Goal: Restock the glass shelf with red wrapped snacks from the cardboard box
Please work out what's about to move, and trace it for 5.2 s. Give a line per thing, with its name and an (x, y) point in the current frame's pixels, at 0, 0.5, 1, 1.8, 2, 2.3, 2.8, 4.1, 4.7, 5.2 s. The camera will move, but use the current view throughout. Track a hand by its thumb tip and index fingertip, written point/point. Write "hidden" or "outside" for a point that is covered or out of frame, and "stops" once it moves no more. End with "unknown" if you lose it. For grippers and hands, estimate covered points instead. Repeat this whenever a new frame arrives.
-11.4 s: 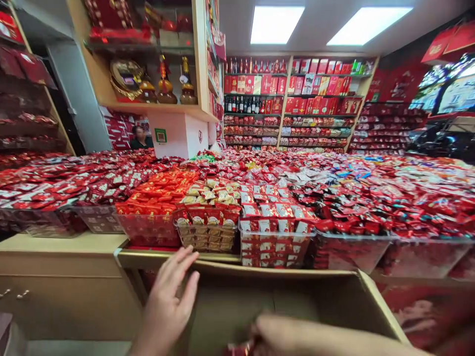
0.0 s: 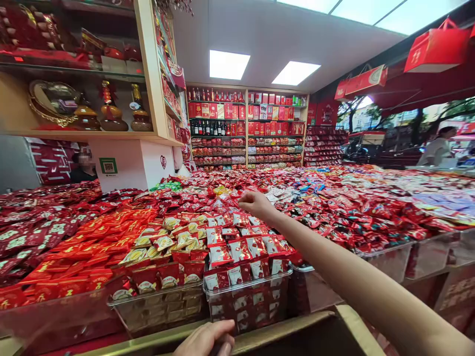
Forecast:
red and white snack packet: hidden hidden outside (239, 350) outside (242, 349) (243, 351) (232, 243) (231, 255) (231, 255)

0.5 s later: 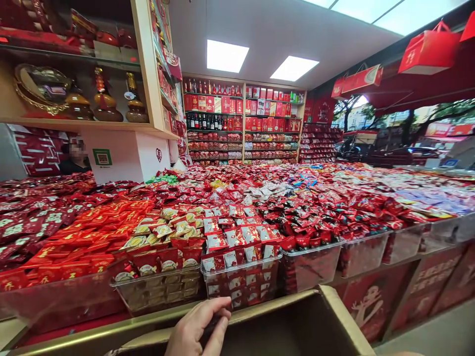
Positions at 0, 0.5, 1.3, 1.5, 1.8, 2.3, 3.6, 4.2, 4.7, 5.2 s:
red and white snack packet: hidden outside (232, 318) (234, 327) (235, 318) (235, 320) (227, 231) (226, 242) stops

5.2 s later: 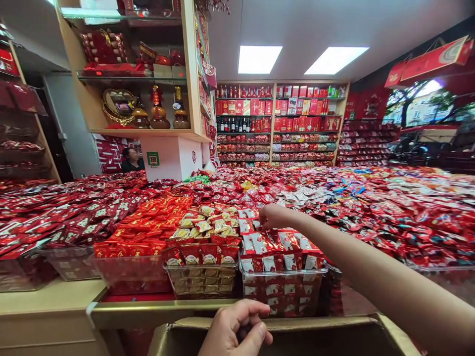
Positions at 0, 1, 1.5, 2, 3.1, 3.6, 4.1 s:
left hand: (267, 325)/(269, 313) (265, 326)/(271, 315) (263, 325)/(271, 315) (264, 325)/(270, 314) (264, 321)/(267, 313) (269, 327)/(273, 317) (260, 309)/(265, 302)
right hand: (263, 230)/(261, 227) (268, 196)/(267, 197) (265, 224)/(263, 225) (272, 212)/(270, 213) outside unknown

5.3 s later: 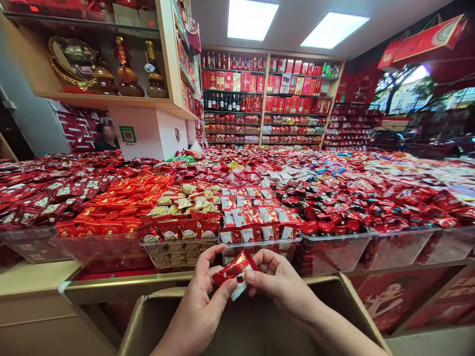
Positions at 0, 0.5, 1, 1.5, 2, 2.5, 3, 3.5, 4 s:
red and white snack packet: (235, 274) (237, 281) (236, 282) (237, 270) (287, 173) (265, 188) (260, 197) hidden hidden
left hand: (234, 274)/(223, 248) (235, 282)/(221, 244) (226, 267)/(213, 240) (236, 282)/(214, 237) (225, 267)/(220, 246) unknown
right hand: (247, 275)/(253, 269) (248, 277)/(250, 282) (245, 274)/(251, 284) (244, 275)/(251, 280) (289, 181)/(295, 174) (264, 196)/(268, 189) (262, 199)/(267, 199) outside outside

